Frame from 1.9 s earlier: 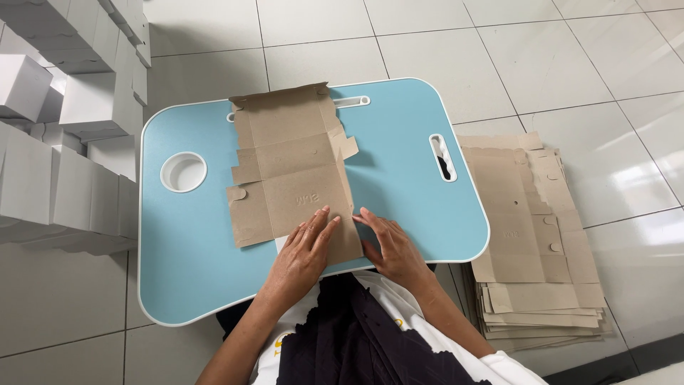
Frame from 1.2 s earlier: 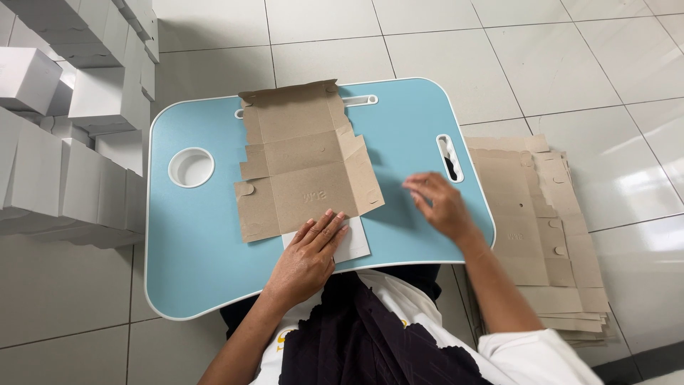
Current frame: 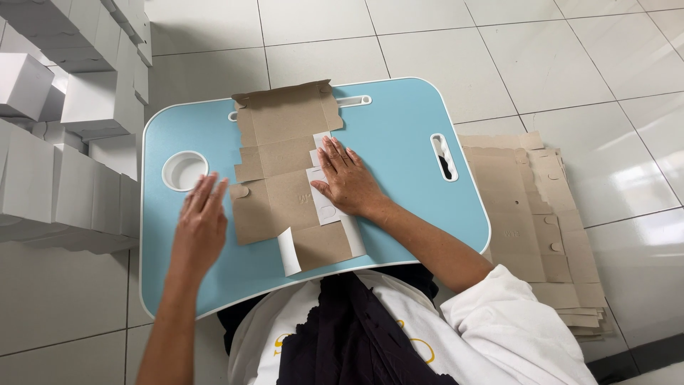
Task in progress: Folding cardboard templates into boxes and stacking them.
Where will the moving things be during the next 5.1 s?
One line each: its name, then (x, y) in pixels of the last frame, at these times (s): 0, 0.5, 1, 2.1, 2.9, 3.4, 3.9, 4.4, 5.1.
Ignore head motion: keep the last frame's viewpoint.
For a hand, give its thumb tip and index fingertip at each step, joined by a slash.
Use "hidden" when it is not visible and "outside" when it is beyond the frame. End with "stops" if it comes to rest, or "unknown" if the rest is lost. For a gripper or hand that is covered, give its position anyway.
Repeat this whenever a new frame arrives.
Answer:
brown and white cardboard box template: (295, 171) (295, 171) (305, 173) (326, 189) (328, 193) stops
left hand: (214, 208)/(225, 180) (250, 200)/(251, 158) (308, 175)/(301, 148) (345, 192)/(346, 164) (347, 193)/(348, 164) (343, 190)/(346, 164) (253, 148)/(249, 123) (284, 132)/(283, 100) (284, 114)/(270, 91)
right hand: (312, 183)/(320, 151) (311, 186)/(316, 151) (312, 187)/(316, 152) (353, 92)/(357, 101) (344, 104)/(350, 91) (320, 123)/(339, 100) (313, 130)/(334, 100) stops

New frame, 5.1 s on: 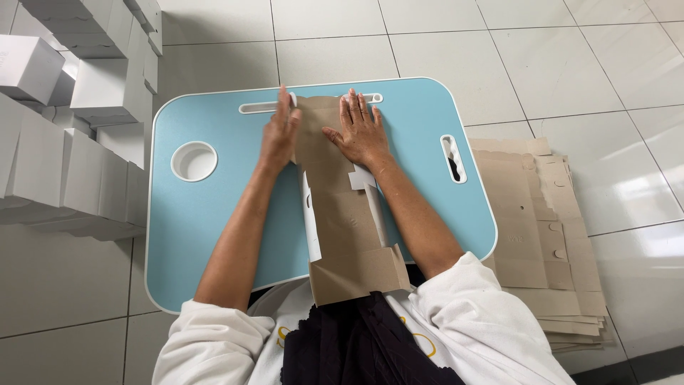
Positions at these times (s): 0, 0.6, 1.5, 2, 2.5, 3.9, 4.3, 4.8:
brown and white cardboard box template: (338, 195) (340, 196) (332, 192) (327, 196) (320, 189) (318, 181) (318, 187) (302, 184)
left hand: (297, 110)/(283, 86) (334, 127)/(314, 101) (307, 195)/(302, 163) (295, 271)/(300, 234) (321, 270)/(313, 233) (295, 248)/(288, 253) (279, 240)/(273, 242) (338, 260)/(340, 251)
right hand: (323, 129)/(343, 99) (350, 121)/(357, 97) (352, 165)/(355, 140) (395, 253)/(371, 226) (368, 242)/(358, 211) (362, 237)/(360, 230) (359, 231)/(375, 249) (350, 244)/(346, 243)

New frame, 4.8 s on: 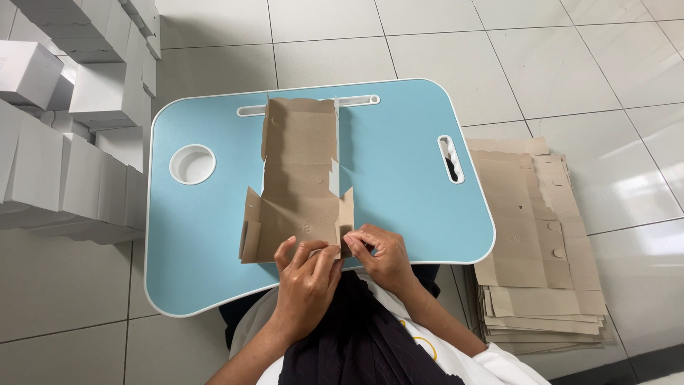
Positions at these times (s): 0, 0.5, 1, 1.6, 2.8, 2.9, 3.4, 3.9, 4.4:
brown and white cardboard box template: (300, 184) (293, 181) (293, 179) (311, 175) (331, 172) (330, 173) (331, 170) (326, 171) (327, 176)
left hand: (336, 260)/(338, 250) (326, 256)/(326, 234) (328, 255)/(331, 231) (293, 222)/(303, 202) (328, 257)/(316, 225) (330, 256)/(317, 224) (330, 243)/(307, 209) (289, 199)/(288, 173) (355, 146)/(353, 129)
right hand: (348, 243)/(344, 243) (348, 247)/(344, 225) (349, 241)/(350, 233) (370, 220)/(361, 215) (342, 258)/(338, 240) (344, 256)/(338, 238) (340, 254)/(332, 239) (383, 179)/(377, 172) (367, 169)/(379, 183)

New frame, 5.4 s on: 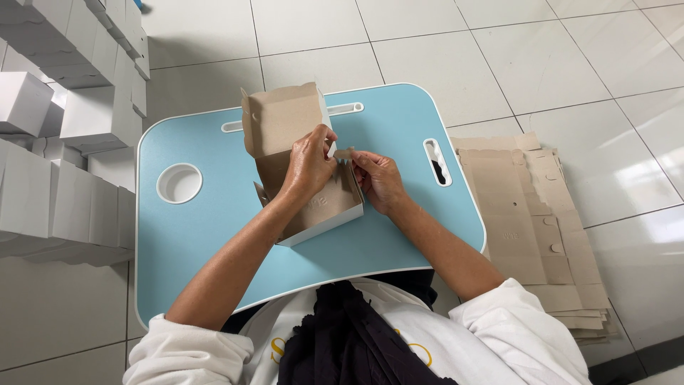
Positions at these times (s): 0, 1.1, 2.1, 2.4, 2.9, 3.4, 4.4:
brown and white cardboard box template: (302, 169) (307, 163) (302, 157) (302, 156) (298, 153) (305, 148) (300, 153)
left hand: (330, 161)/(334, 139) (345, 179)/(353, 166) (268, 185)/(265, 162) (271, 191)/(257, 169) (277, 184)/(267, 173) (271, 181)/(261, 174) (272, 179)/(262, 173)
right hand: (354, 152)/(350, 159) (347, 155)/(352, 145) (282, 194)/(270, 181) (280, 190)/(279, 190) (277, 178)/(274, 177) (287, 180)/(278, 170) (273, 185)/(263, 179)

